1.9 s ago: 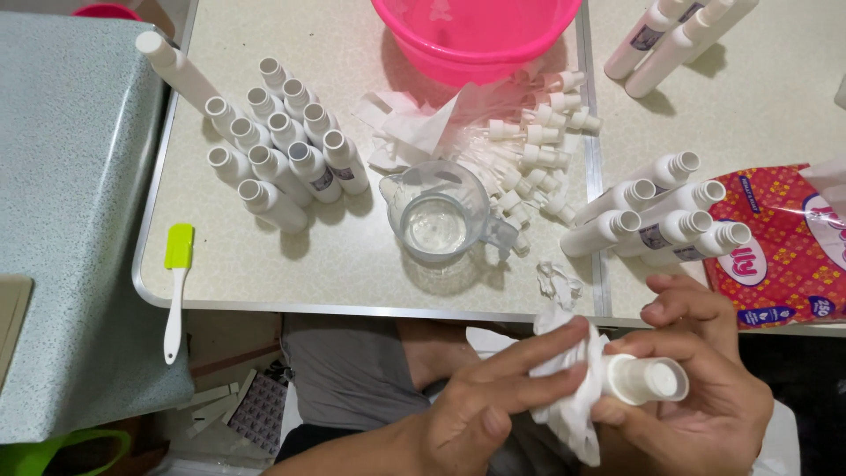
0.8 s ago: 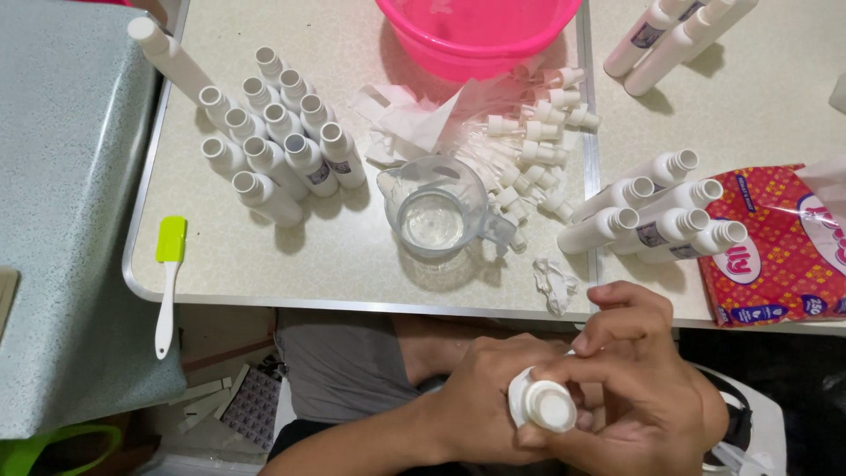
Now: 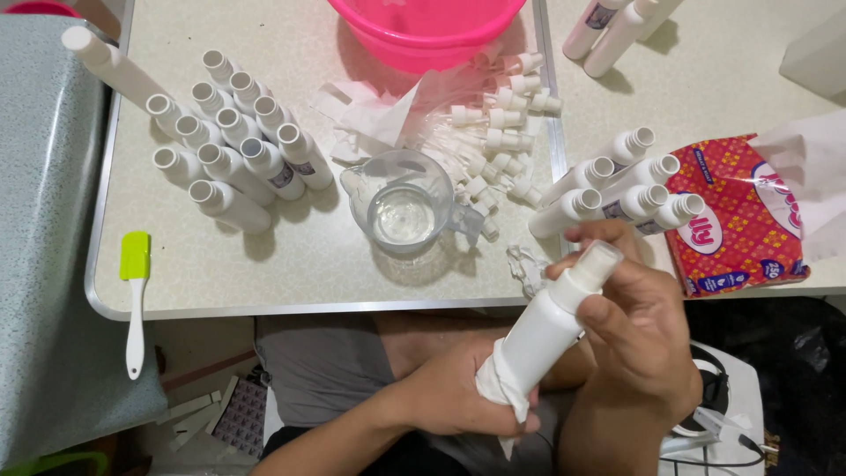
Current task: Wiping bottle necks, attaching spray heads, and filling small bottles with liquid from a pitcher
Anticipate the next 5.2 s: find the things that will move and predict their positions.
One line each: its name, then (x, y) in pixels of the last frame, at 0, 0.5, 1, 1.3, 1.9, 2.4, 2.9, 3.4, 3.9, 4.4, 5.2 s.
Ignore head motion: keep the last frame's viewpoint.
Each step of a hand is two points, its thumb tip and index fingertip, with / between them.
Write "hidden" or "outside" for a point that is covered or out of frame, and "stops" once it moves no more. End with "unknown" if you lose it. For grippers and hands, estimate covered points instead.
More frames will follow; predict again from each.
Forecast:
white spray bottle with clear cap: (545, 331) (491, 313) (524, 371) (505, 341) (509, 380) (492, 333) (478, 317) (468, 322) (440, 336) (503, 385) (497, 342)
large white tissue: (500, 383) (471, 321) (492, 408) (475, 346) (484, 402) (470, 348) (460, 334) (458, 337) (447, 351) (480, 392) (501, 365)
left hand: (536, 426)/(526, 399) (514, 341)/(491, 330) (517, 467)/(528, 439) (525, 376)/(509, 343) (531, 435)/(507, 399) (527, 384)/(496, 280) (507, 361)/(476, 240) (511, 366)/(489, 239) (409, 335)/(489, 285) (535, 437)/(507, 402) (510, 373)/(520, 297)
right hand: (592, 303)/(559, 269) (479, 336)/(492, 296) (572, 374)/(516, 333) (492, 371)/(513, 321) (535, 421)/(501, 357) (498, 385)/(479, 329) (490, 347)/(486, 314) (487, 349)/(469, 315) (571, 278)/(561, 285) (520, 417)/(500, 368) (530, 361)/(507, 311)

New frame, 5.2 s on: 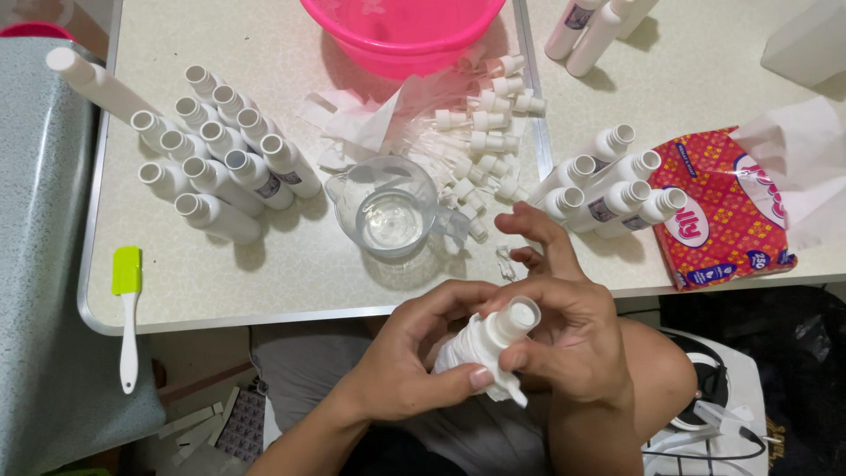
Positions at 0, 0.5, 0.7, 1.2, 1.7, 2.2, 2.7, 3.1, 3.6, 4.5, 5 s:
white spray bottle with clear cap: (478, 344) (482, 389) (470, 372) (476, 365) (478, 383) (509, 337) (503, 361) (509, 358) (510, 340) (668, 271) (568, 303)
large white tissue: (484, 366) (483, 450) (478, 422) (476, 429) (452, 439) (493, 396) (501, 417) (502, 405) (515, 381) (478, 350) (485, 320)
left hand: (492, 374)/(501, 298) (492, 430)/(497, 410) (479, 394)/(487, 383) (502, 401)/(483, 382) (490, 416)/(496, 401) (518, 387)/(510, 364) (505, 369)/(512, 382) (478, 325)/(503, 360) (502, 368)/(515, 317) (453, 340)/(472, 329) (454, 322)/(483, 330)
right hand: (508, 361)/(488, 312) (510, 419)/(481, 364) (494, 379)/(476, 335) (503, 381)/(483, 331) (504, 406)/(463, 365) (536, 336)/(506, 295) (525, 387)/(482, 331) (533, 378)/(495, 325) (498, 377)/(490, 311) (693, 259)/(704, 241) (605, 291)/(604, 250)

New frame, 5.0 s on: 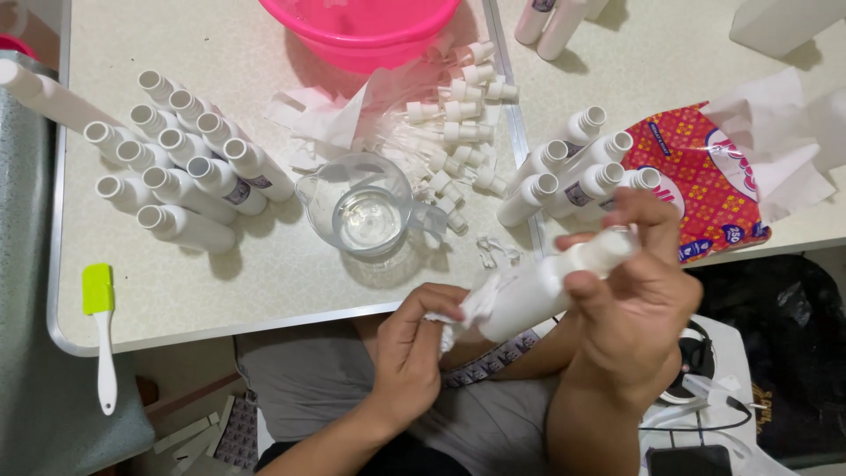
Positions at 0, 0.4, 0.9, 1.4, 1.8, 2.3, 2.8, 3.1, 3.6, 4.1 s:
white spray bottle with clear cap: (542, 291) (570, 309) (614, 250) (591, 214) (584, 203) (539, 210) (480, 225) (474, 227) (436, 205) (436, 205)
large white tissue: (465, 312) (467, 326) (435, 354) (432, 359) (407, 357) (383, 350) (318, 305) (275, 290) (281, 278) (271, 267)
left hand: (435, 317)/(463, 322) (441, 315)/(447, 301) (420, 355)/(420, 321) (402, 348)/(419, 333) (386, 339)/(390, 336) (356, 336)/(363, 334) (301, 315)/(285, 313) (259, 300)/(247, 310) (277, 287)/(258, 289) (255, 288)/(248, 276)
right hand: (575, 276)/(575, 234) (601, 312)/(605, 257) (618, 223)/(660, 200) (603, 213)/(641, 213) (603, 218)/(643, 205) (568, 245)/(603, 236) (506, 256)/(536, 236) (505, 257)/(529, 249) (472, 315)/(507, 304) (434, 251)/(436, 220)

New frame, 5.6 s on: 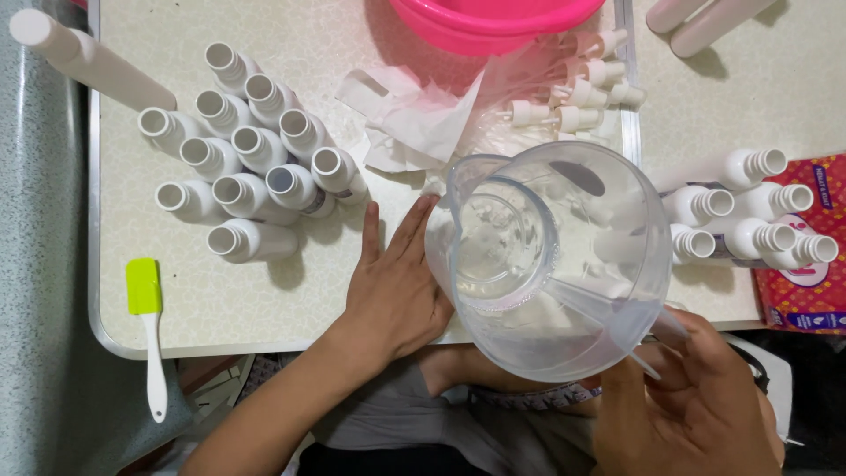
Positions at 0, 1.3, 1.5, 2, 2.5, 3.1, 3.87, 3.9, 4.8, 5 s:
large white tissue: (435, 189) hidden hidden hidden hidden (433, 272) (434, 282) (435, 282) hidden hidden
clear plastic pitcher: (549, 258) (556, 263) (581, 268) (564, 263) (548, 265) (559, 267) (558, 257) (558, 257) (588, 269) (589, 267)
left hand: (453, 278)/(458, 212) (477, 298)/(497, 282) (507, 298)/(505, 299) (520, 315)/(508, 311) (473, 337)/(457, 323) (438, 293)/(446, 276) (413, 275)/(424, 275) (413, 275)/(424, 278) (442, 322)/(455, 301) (446, 320)/(454, 316)
right hand: (610, 331)/(658, 318) (630, 324)/(656, 306) (646, 333)/(660, 316) (619, 324)/(666, 322) (618, 364)/(638, 313) (620, 336)/(668, 316) (617, 323)/(664, 309) (617, 322)/(662, 308) (644, 330)/(670, 320) (635, 331)/(657, 320)

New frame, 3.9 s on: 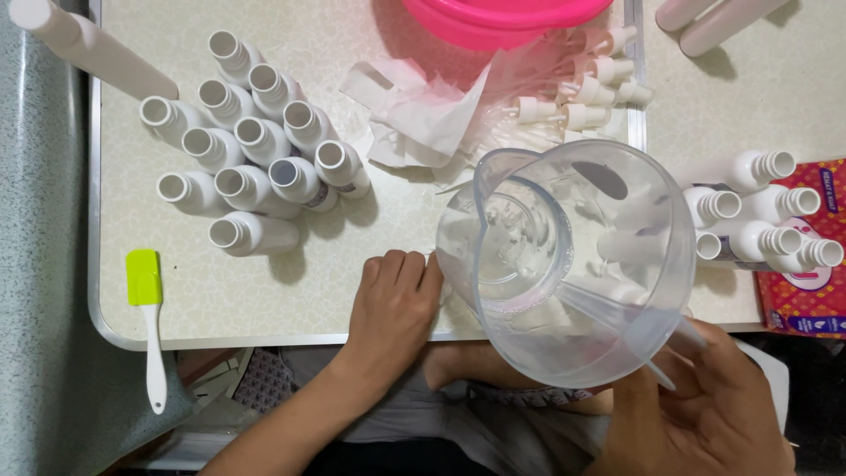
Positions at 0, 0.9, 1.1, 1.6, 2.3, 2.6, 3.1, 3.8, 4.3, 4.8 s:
large white tissue: (438, 280) hidden hidden hidden (449, 190) (432, 191) (405, 259) (430, 283) (456, 249) (482, 215)
clear plastic pitcher: (566, 260) (595, 272) (595, 271) (564, 263) (597, 280) (604, 278) (589, 272) (576, 268) (646, 266) (681, 278)
left hand: (416, 273)/(427, 276) (443, 321)/(457, 299) (448, 318)/(456, 315) (484, 328)/(491, 342) (470, 231)/(477, 235) (435, 230)/(449, 229) (378, 287)/(402, 254) (406, 317)/(423, 302) (475, 313)/(487, 320) (465, 267)/(478, 261)
right hand: (622, 327)/(668, 313) (649, 335)/(675, 325) (640, 335)/(662, 324) (613, 332)/(649, 323) (658, 357)/(712, 354) (657, 350)/(712, 347) (631, 360)/(658, 334) (618, 363)/(652, 322) (685, 343)/(758, 349) (705, 354)/(762, 366)

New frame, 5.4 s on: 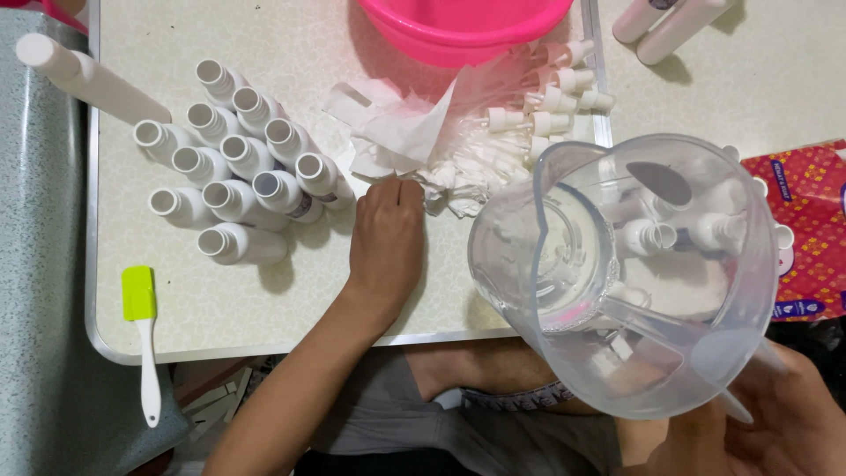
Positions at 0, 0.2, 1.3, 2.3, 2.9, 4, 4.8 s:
clear plastic pitcher: (621, 268) (606, 271) (458, 263) (442, 255) stops
small crumpled white tissue: hidden hidden (579, 274) (579, 274) (579, 274) outside (647, 290)
strip of purple labels: (518, 399) (518, 399) (518, 399) (518, 399) (518, 399) (518, 399) (581, 374)
left hand: (396, 214)/(412, 211) (395, 226)/(407, 201) (472, 385)/(478, 338) outside outside/(250, 463) outside/(569, 456) (568, 400)/(577, 361)
right hand: (663, 338)/(702, 331) (660, 341)/(677, 319) (495, 328)/(522, 317) outside/(505, 351) outside/(468, 365) outside (675, 312)/(695, 303)

